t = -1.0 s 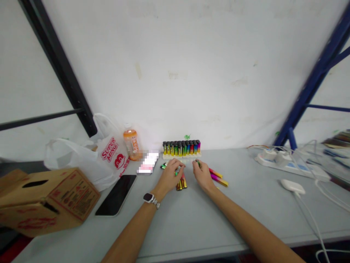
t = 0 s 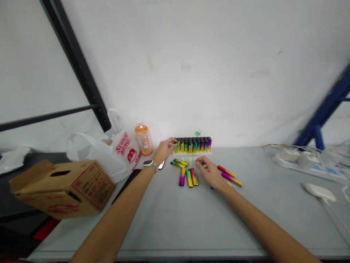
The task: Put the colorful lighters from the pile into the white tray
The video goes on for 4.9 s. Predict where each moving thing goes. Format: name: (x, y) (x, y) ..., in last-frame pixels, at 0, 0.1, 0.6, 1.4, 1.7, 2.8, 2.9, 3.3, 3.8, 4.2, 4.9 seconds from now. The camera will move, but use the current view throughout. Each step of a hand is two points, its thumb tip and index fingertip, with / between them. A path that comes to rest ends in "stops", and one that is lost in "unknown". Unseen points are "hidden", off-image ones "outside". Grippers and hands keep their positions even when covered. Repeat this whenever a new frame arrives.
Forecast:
red and yellow lighter: (194, 177) (194, 177) (194, 177) (196, 168) (198, 165) (207, 165) (208, 165) (209, 160) (206, 163) (197, 166) (174, 146)
left hand: (177, 145)/(177, 143) (178, 144)/(180, 143) (179, 144)/(180, 143) (174, 148)/(179, 139) (186, 158)/(190, 156) (198, 167)/(202, 167) (198, 167)/(202, 168) (197, 166)/(200, 166) (199, 163)/(201, 162) (200, 165)/(200, 163) (176, 146)/(176, 145)
right hand: (197, 163)/(196, 163) (195, 166)/(194, 167) (195, 168)/(195, 171) (194, 169)/(197, 172) (196, 162)/(198, 164) unknown

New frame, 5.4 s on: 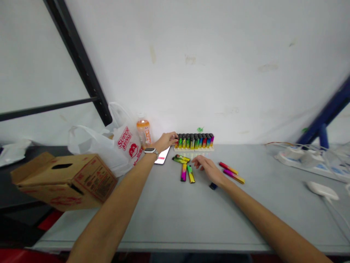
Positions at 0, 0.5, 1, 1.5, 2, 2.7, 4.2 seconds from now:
yellow-gold lighter: (184, 158) (184, 158) (184, 154) (200, 156) (208, 158) (207, 159) (194, 142)
left hand: (178, 141)/(178, 140) (175, 141)/(177, 141) (174, 147)/(176, 139) (188, 159)/(189, 157) (197, 166)/(197, 166) (197, 161)/(198, 161) (192, 143)/(192, 142)
right hand: (198, 156)/(192, 164) (188, 158)/(188, 161) (184, 160)/(186, 160) (196, 152)/(197, 157) (203, 154)/(206, 166) (201, 155)/(204, 167) (197, 164)/(198, 161)

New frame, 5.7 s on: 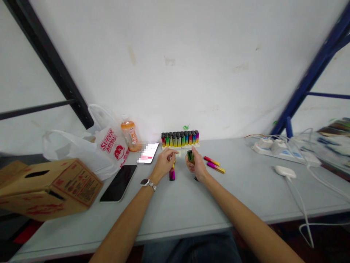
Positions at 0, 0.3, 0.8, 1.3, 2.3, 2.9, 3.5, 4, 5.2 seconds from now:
green and yellow lighter: (190, 156) (192, 157) (191, 157) (190, 157) (171, 141) stops
green and gold lighter: (165, 161) (165, 161) (165, 161) (165, 161) (165, 161) (165, 161) (165, 160) (182, 155) (187, 155)
left hand: (174, 155)/(179, 154) (176, 156)/(180, 155) (176, 156)/(180, 156) (177, 156)/(181, 155) (172, 139)/(174, 139) (164, 145)/(173, 137) (154, 155)/(159, 151) (170, 152)/(174, 152) (175, 156)/(179, 156)
right hand: (189, 149)/(188, 159) (193, 149)/(191, 161) (193, 147)/(190, 162) (192, 148)/(187, 161) (178, 161)/(178, 159) (179, 161)/(177, 163) (167, 162)/(170, 161) (180, 147)/(182, 156) (184, 154)/(185, 161)

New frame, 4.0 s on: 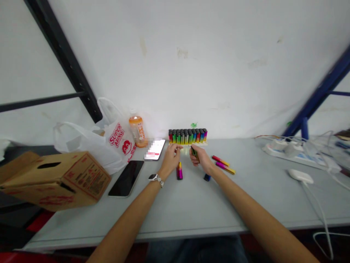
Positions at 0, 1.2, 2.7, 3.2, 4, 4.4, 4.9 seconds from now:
green and gold lighter: (194, 153) (198, 153) (175, 137) (183, 137) stops
magenta and yellow lighter: (179, 171) (179, 171) (179, 171) (186, 164) (204, 147) (207, 153) (206, 154)
left hand: (178, 149)/(183, 149) (184, 154)/(188, 154) (172, 139)/(178, 136) (182, 147)/(186, 145) (194, 161)/(197, 163) stops
right hand: (191, 145)/(192, 153) (194, 152)/(195, 159) (184, 159)/(186, 163) (185, 166)/(189, 167) (201, 146)/(201, 147) (209, 146)/(206, 155) (210, 143)/(205, 157)

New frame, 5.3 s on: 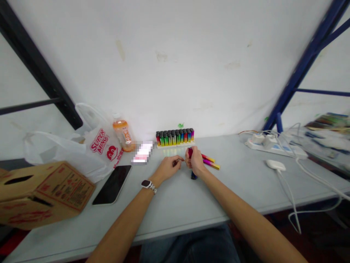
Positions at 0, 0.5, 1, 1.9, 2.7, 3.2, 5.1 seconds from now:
magenta and yellow lighter: (189, 153) (187, 153) (186, 147) (194, 135) stops
blue and yellow lighter: (194, 175) (194, 175) (194, 175) (194, 175) (194, 175) (191, 162) (197, 157)
left hand: (181, 162)/(185, 163) (180, 163)/(185, 163) (187, 145)/(186, 147) (195, 136)/(196, 137) (194, 137)/(199, 132) (176, 151)/(179, 148) (184, 159)/(187, 160)

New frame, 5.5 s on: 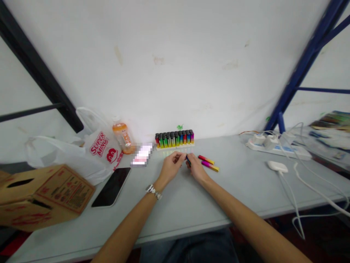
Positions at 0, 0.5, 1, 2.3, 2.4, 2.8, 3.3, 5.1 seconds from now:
blue and yellow lighter: (188, 159) (188, 155) (182, 137) stops
magenta and gold lighter: (210, 167) (210, 167) (210, 167) (210, 167) (210, 167) (210, 167) (208, 163) (185, 157)
left hand: (186, 155)/(185, 157) (188, 154)/(187, 152) (181, 138)/(184, 137) (183, 137)/(185, 136) (182, 137)/(184, 136) (179, 140)/(184, 136) (182, 152)/(187, 149) (181, 154)/(181, 162)
right hand: (188, 153)/(186, 161) (184, 159)/(184, 155) (190, 155)/(191, 151) (193, 153)/(193, 156) (193, 153)/(193, 156) (195, 154)/(194, 157) (206, 163)/(206, 162) (185, 150)/(183, 160)

